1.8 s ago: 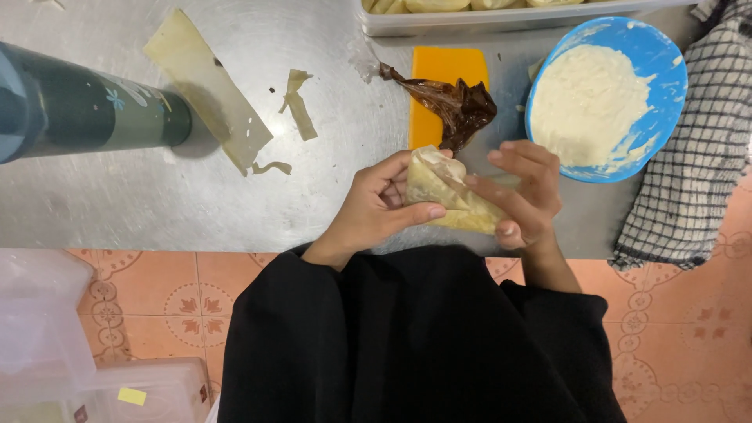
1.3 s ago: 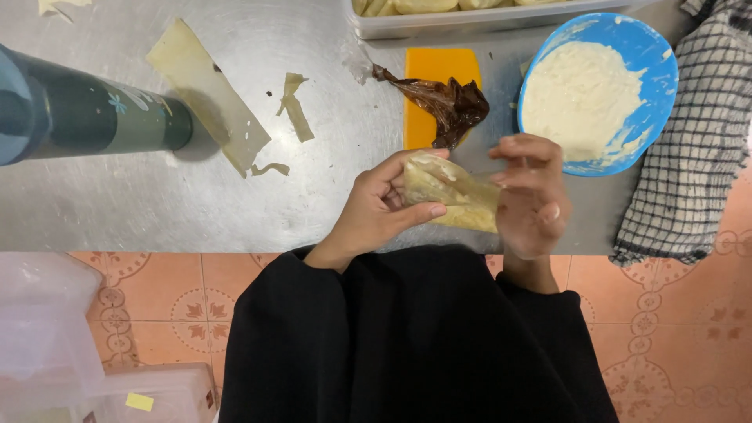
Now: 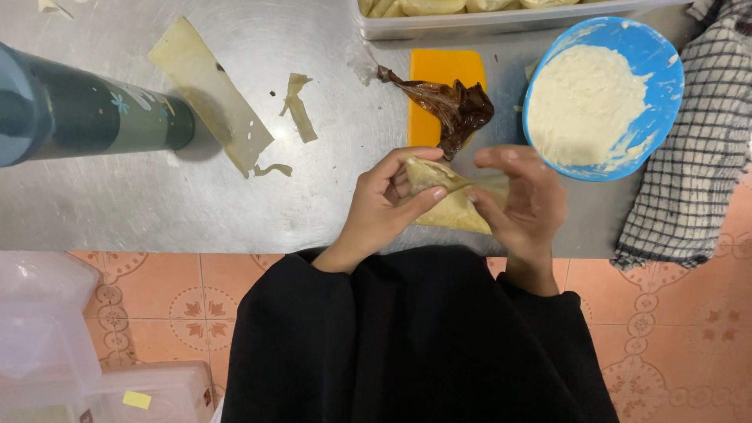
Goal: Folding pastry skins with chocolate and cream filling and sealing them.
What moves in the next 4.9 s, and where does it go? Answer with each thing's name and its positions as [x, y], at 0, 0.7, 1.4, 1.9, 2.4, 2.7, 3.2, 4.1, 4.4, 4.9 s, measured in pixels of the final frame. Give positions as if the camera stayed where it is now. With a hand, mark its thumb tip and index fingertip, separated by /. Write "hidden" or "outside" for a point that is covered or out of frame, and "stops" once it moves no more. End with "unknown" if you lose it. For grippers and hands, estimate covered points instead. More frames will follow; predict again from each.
folded triangular filled pastry: [436, 182] [440, 193] [446, 215] [442, 189] [438, 209] [438, 197] [439, 196] [441, 230] [465, 234] [499, 231]
left hand: [442, 195]/[443, 158] [433, 202]/[445, 161] [424, 202]/[429, 194] [432, 180]/[434, 167] [437, 201]/[437, 191] [444, 201]/[442, 191] [420, 200]/[423, 176] [404, 241]/[412, 221] [429, 247]/[432, 226] [472, 238]/[468, 221]
right hand: [470, 190]/[502, 152] [459, 188]/[481, 163] [465, 192]/[489, 166] [459, 189]/[484, 158] [450, 218]/[474, 188] [449, 217]/[473, 192] [479, 186]/[515, 163] [478, 208]/[505, 186] [496, 210]/[522, 183] [523, 221]/[544, 191]

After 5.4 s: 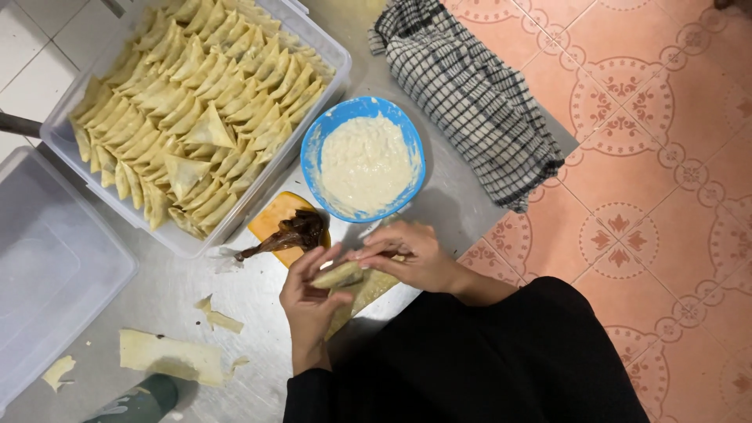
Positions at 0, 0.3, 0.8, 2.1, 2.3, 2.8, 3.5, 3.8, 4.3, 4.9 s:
folded triangular filled pastry: [338, 276] [207, 200] [180, 164] hidden hidden hidden hidden hidden hidden hidden
thin pastry skin strip: [369, 290] [369, 290] [369, 290] [370, 277] [273, 374] [331, 283] [319, 255] [336, 236] [359, 250] [337, 285]
left hand: [346, 302]/[312, 252] [221, 199]/[193, 182] [187, 201]/[166, 191] [371, 282]/[368, 278] [259, 406]/[242, 413] [319, 290]/[288, 278] [360, 310]/[273, 277] [356, 296]/[306, 253] [337, 320]/[327, 304] [296, 351]/[270, 344]
right hand: [369, 259]/[371, 239] [409, 248]/[410, 236] [424, 254]/[424, 235] [415, 250]/[415, 224] [416, 237]/[407, 227] [351, 267]/[354, 232] [337, 239]/[344, 218] [344, 213]/[359, 191] [391, 203]/[412, 161] [395, 242]/[402, 192]

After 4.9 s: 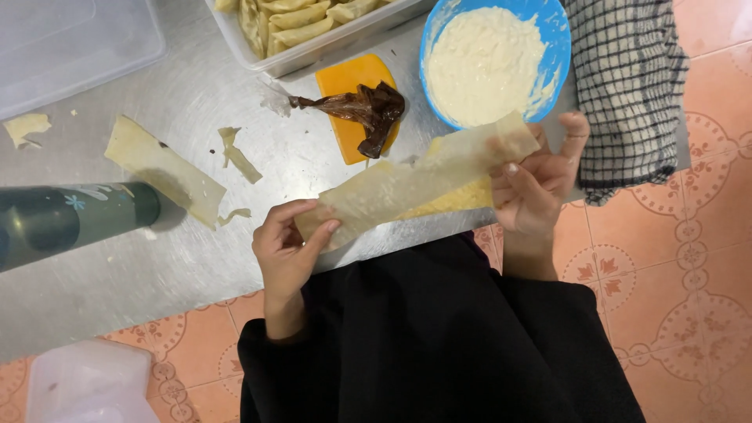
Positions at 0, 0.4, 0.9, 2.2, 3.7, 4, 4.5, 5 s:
thin pastry skin strip: [421, 180] [413, 176] [429, 143] [408, 172] [408, 209] [415, 167] [384, 152] [386, 159]
left hand: [333, 222]/[310, 201] [415, 201]/[398, 144] [403, 160]/[404, 151] [379, 187]/[377, 173] [408, 228]/[421, 185] [408, 200]/[415, 153] [392, 184]/[379, 122] [393, 187]/[386, 133]
right hand: [512, 170]/[568, 121] [468, 172]/[489, 119] [442, 145]/[488, 116] [407, 187]/[432, 119] [406, 205]/[385, 191] [432, 156]/[422, 125] [493, 66]/[488, 71] [467, 154]/[421, 142]

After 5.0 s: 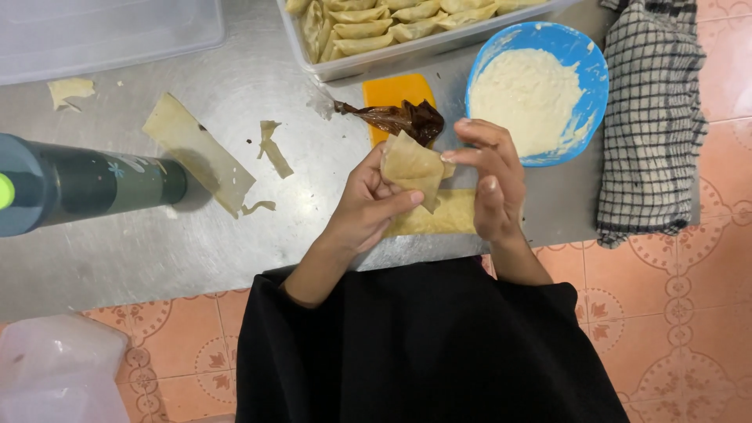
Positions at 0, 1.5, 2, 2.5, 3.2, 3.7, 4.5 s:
thin pastry skin strip: [412, 168] [397, 157] [389, 168] [384, 178] [290, 193] [308, 186] [308, 155]
chocolate piping bag: [405, 119] [405, 119] [405, 119] [405, 119] [405, 119] [380, 133] [381, 135]
left hand: [417, 195]/[415, 144] [411, 182]/[387, 144] [407, 195]/[377, 157] [400, 205]/[371, 173] [310, 209]/[283, 188] [334, 203]/[310, 177] [329, 172]/[303, 146]
right hand: [498, 170]/[451, 155] [431, 197]/[456, 180] [473, 156]/[491, 124] [502, 135]/[503, 149] [453, 192]/[466, 155] [414, 152]/[402, 132] [378, 154]/[402, 95]

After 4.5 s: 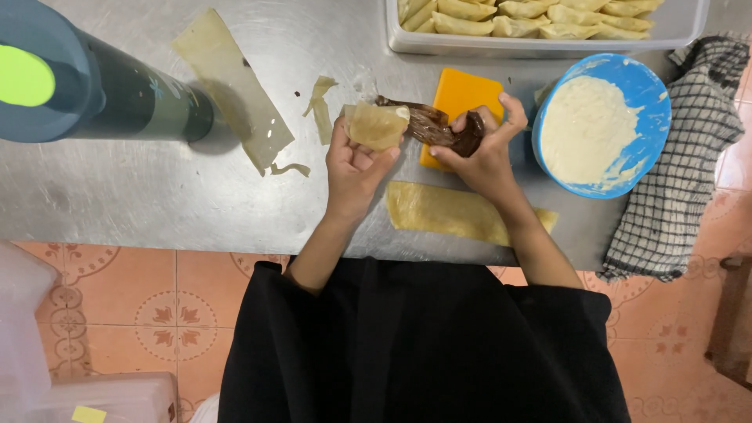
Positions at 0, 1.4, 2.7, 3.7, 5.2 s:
thin pastry skin strip: [377, 126] [421, 153] [424, 153] [423, 155] [425, 165]
chocolate piping bag: [441, 127] [476, 167] [455, 173] [456, 190] [472, 124]
left hand: [395, 151]/[374, 113] [427, 176]/[422, 147] [420, 178]/[420, 153] [416, 179]/[424, 160] [435, 193]/[416, 151]
right hand: [434, 146]/[496, 97] [500, 158]/[499, 129] [447, 182]/[470, 156] [456, 178]/[466, 165] [472, 198]/[465, 177]

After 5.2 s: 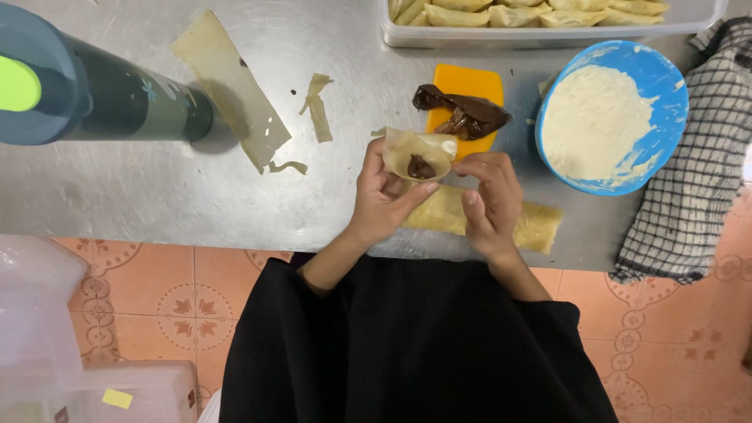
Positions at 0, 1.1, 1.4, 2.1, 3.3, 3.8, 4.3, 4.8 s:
thin pastry skin strip: [418, 156] [453, 163] [462, 162] [464, 164] [428, 143] [423, 146] [434, 146] [444, 156]
left hand: [430, 185]/[409, 142] [445, 176]/[448, 162] [450, 194]/[460, 177] [435, 166]/[417, 154] [434, 174]/[433, 138] [440, 175]/[433, 150] [438, 179]/[437, 136] [455, 199]/[454, 161]
right hand: [466, 190]/[460, 168] [473, 186]/[475, 161] [477, 189]/[479, 162] [485, 192]/[491, 156] [665, 163]/[605, 144] [484, 189]/[455, 147] [493, 177]/[505, 149] [472, 186]/[503, 149]

